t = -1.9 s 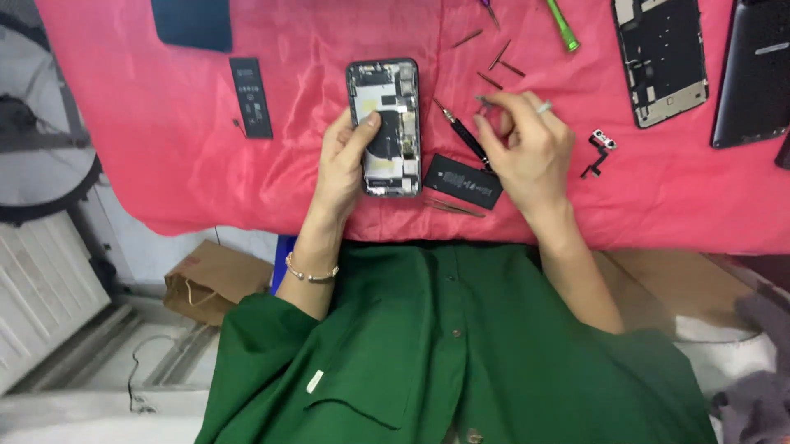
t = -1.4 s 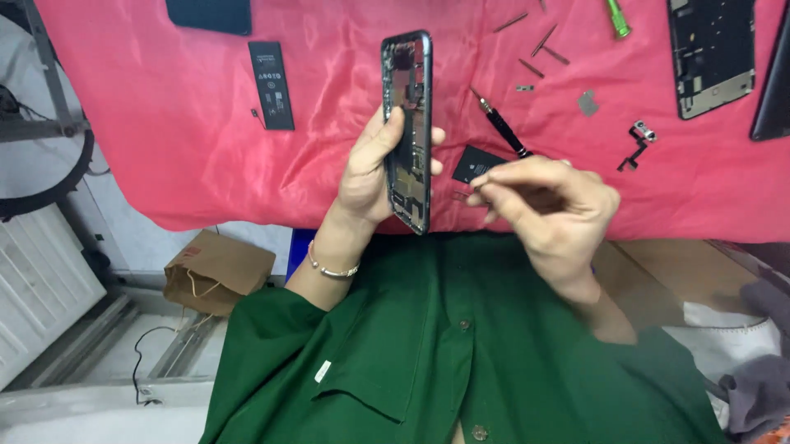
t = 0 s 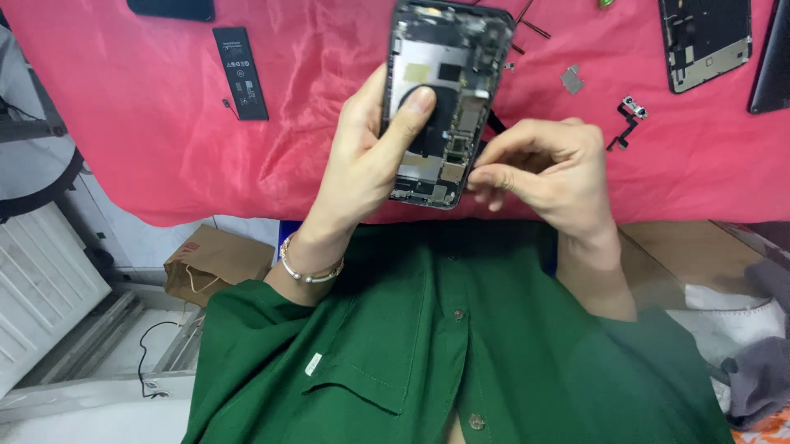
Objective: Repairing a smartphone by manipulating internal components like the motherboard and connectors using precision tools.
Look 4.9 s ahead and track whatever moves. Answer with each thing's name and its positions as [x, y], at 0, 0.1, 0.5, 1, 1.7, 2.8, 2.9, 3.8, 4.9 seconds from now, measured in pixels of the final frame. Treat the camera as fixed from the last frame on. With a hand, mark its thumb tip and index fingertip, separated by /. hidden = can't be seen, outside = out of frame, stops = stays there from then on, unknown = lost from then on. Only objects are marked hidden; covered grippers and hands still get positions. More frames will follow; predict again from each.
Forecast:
opened smartphone chassis: [442, 104] [448, 105] [441, 97] [442, 97] [378, 64] [394, 68] [395, 67] [391, 67] [397, 62]
left hand: [427, 92]/[441, 80] [432, 93]/[449, 85] [426, 82]/[445, 58] [427, 85]/[442, 61] [362, 49]/[371, 37] [366, 46]/[386, 23] [370, 46]/[392, 20] [372, 50]/[390, 24] [380, 48]/[398, 25]
right hand: [467, 175]/[479, 166] [470, 174]/[482, 167] [502, 168]/[491, 142] [484, 167]/[476, 145] [453, 166]/[444, 167] [239, 358]/[257, 333] [224, 376]/[245, 360] [224, 388]/[259, 352] [264, 352]/[286, 332]

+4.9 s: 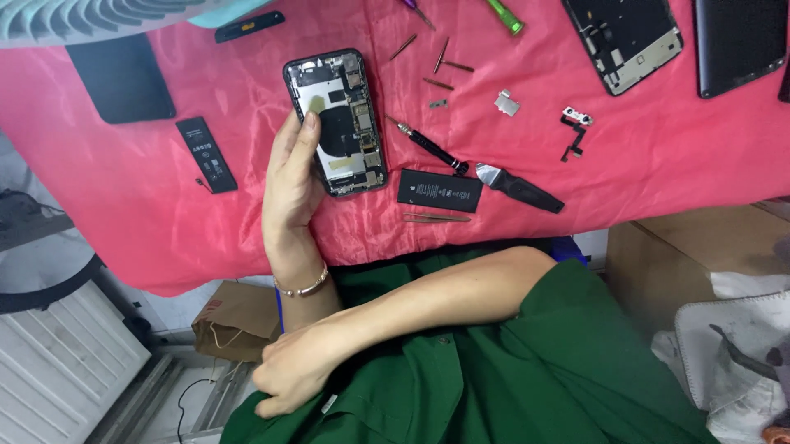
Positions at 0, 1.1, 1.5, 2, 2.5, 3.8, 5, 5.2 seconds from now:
opened smartphone chassis: [336, 122] [336, 121] [329, 124] [348, 164] [371, 180] [377, 190] stops
small metal shield plate: [506, 104] [506, 104] [510, 101] [473, 169] [414, 180] [456, 191] [423, 188] [422, 183]
left hand: [313, 116]/[332, 90] [314, 112]/[330, 91] [313, 127]/[318, 107] [340, 187]/[337, 138] [389, 210]/[369, 166] [385, 210]/[368, 160] [385, 217]/[365, 168] [387, 217]/[365, 167]
right hand: [258, 412]/[285, 386] [362, 281]/[347, 269] [509, 116]/[517, 97] [463, 166]/[472, 157] [398, 195]/[411, 181] [432, 220]/[456, 198] [401, 210]/[428, 192] [407, 198]/[424, 186]

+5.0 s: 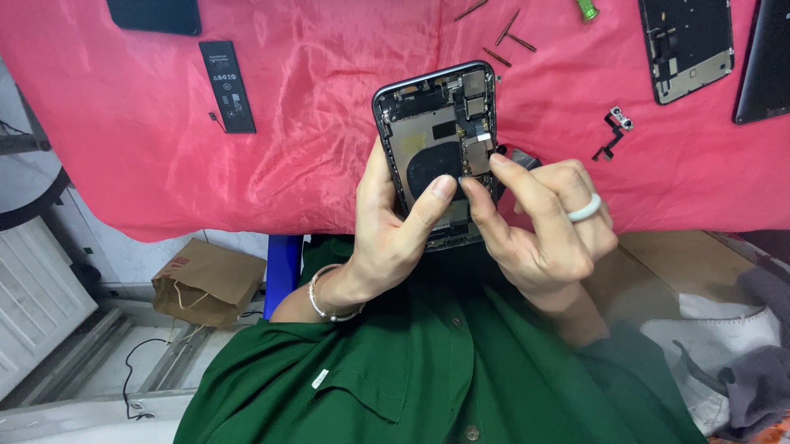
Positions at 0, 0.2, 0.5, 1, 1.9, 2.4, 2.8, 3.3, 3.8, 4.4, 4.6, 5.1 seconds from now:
opened smartphone chassis: [439, 154] [441, 151] [439, 150] [435, 150] [453, 157] [448, 157] [446, 157] [447, 160] [445, 163] [451, 163] [452, 164] [457, 167]
small metal shield plate: [479, 158] [479, 153] [477, 151] [470, 154] [493, 157] [484, 152] [483, 159] [480, 160] [479, 165] [488, 163] [491, 164] [502, 187]
left hand: [446, 179]/[427, 125] [448, 179]/[430, 123] [451, 179]/[436, 126] [449, 185]/[431, 130] [457, 175]/[449, 122] [453, 178]/[445, 120] [451, 177]/[442, 123] [450, 179]/[442, 125] [446, 182]/[441, 126] [453, 182]/[445, 123] [456, 183]/[448, 124] [459, 183]/[451, 127]
right hand: [466, 174]/[499, 159] [474, 163]/[495, 152] [476, 161]/[494, 150] [466, 156]/[488, 159] [487, 160]/[511, 152] [490, 143]/[507, 137] [480, 167]/[499, 148] [477, 167]/[496, 151] [497, 170]/[497, 152] [488, 170]/[504, 139] [484, 171]/[504, 144] [502, 186]/[524, 190]

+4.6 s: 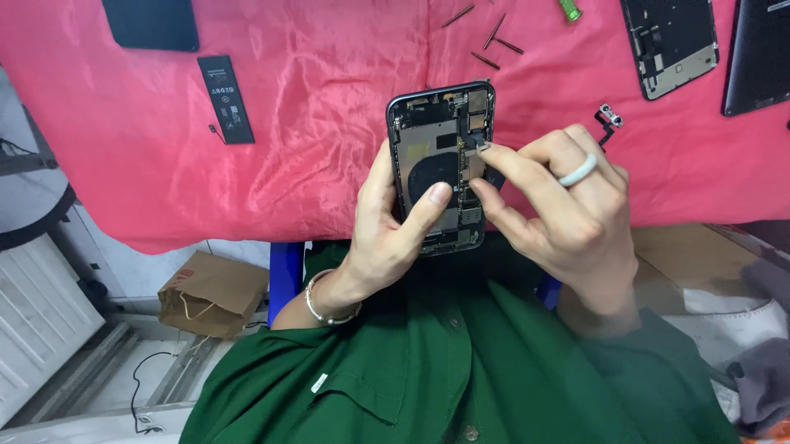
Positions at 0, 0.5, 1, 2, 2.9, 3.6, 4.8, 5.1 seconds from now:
opened smartphone chassis: [441, 166] [445, 169] [450, 179] [447, 183] [447, 192] [456, 206] [457, 215] [458, 215]
small metal shield plate: [476, 165] [481, 186] [492, 124] [486, 134] [487, 139] [501, 157] [504, 171] [504, 171]
left hand: [445, 184]/[435, 128] [448, 184]/[439, 132] [453, 194]/[447, 144] [451, 199]/[444, 147] [449, 208]/[446, 159] [459, 230]/[446, 176] stops
right hand: [471, 172]/[488, 145] [489, 186]/[509, 188] [494, 119]/[515, 117] [492, 123]/[507, 117] [494, 138]/[501, 128] [504, 155]/[513, 124] [507, 168]/[511, 134] [507, 168]/[511, 134]

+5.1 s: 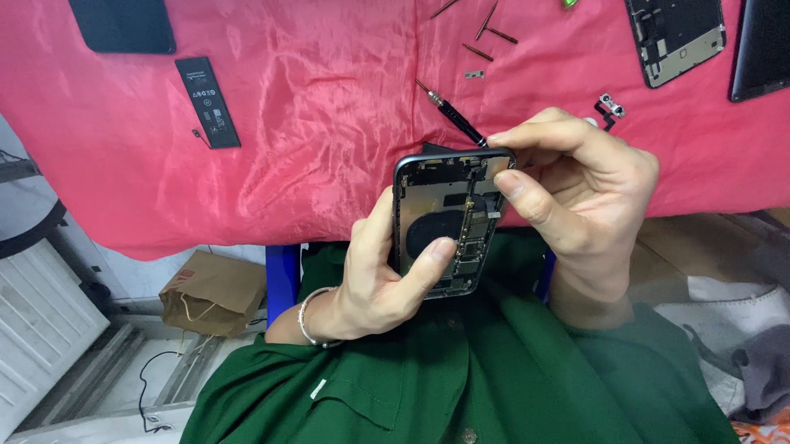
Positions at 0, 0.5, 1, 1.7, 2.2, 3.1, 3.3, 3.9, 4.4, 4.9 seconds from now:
opened smartphone chassis: [448, 222] [451, 223] [442, 209] [415, 176] [394, 174] [348, 126] [359, 132] [369, 129] stops
small metal shield plate: [496, 171] [498, 175] [486, 155] [447, 127] [474, 113] [508, 90] stops
black precision screwdriver: [457, 118] [457, 118] [457, 118] [457, 118] [457, 118] [457, 118] [454, 115] [665, 134] outside outside
left hand: [449, 243]/[440, 182] [450, 245]/[442, 195] [443, 223]/[435, 175] [415, 193]/[401, 158] [384, 179]/[378, 143] [321, 136]/[298, 95] [321, 143]/[315, 111] [328, 130]/[330, 110] [326, 117]/[330, 106] [326, 120]/[327, 107]
right hand: [496, 175]/[500, 138] [500, 175]/[503, 141] [481, 156]/[495, 121] [451, 141]/[455, 129] [473, 117]/[478, 114] [453, 123]/[460, 102] [455, 129]/[457, 110] [634, 143]/[634, 122] [713, 98]/[730, 82] [714, 63]/[740, 45]

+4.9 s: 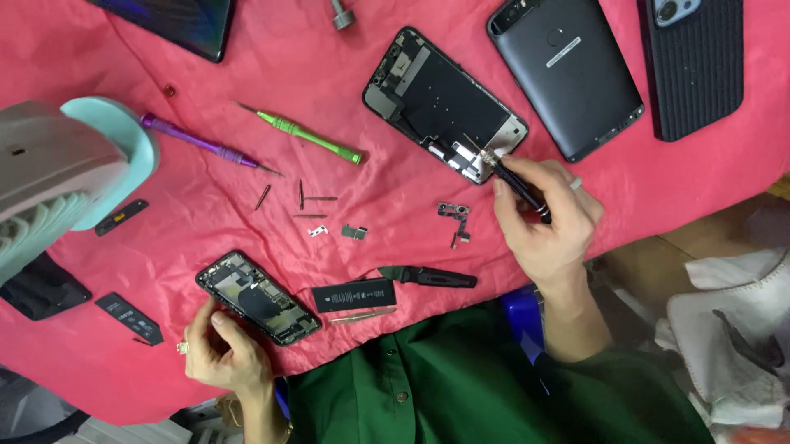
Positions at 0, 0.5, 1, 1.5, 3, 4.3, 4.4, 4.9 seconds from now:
black precision screwdriver: [516, 184] [507, 168] [500, 217] [493, 203] [483, 225] [473, 241] [478, 241] [516, 199]
left hand: [211, 315]/[210, 301] [214, 313]/[212, 301] [220, 353]/[230, 345] [246, 341]/[246, 329] [272, 330]/[278, 318] [473, 127]/[472, 123] [455, 112]/[462, 115] [474, 96]/[482, 108]
right hand: [499, 176]/[507, 162] [493, 161]/[500, 148] [486, 204]/[495, 189] [485, 188]/[488, 176] [472, 203]/[469, 193] [466, 219]/[475, 201] [471, 216]/[478, 202] [515, 186]/[523, 174]

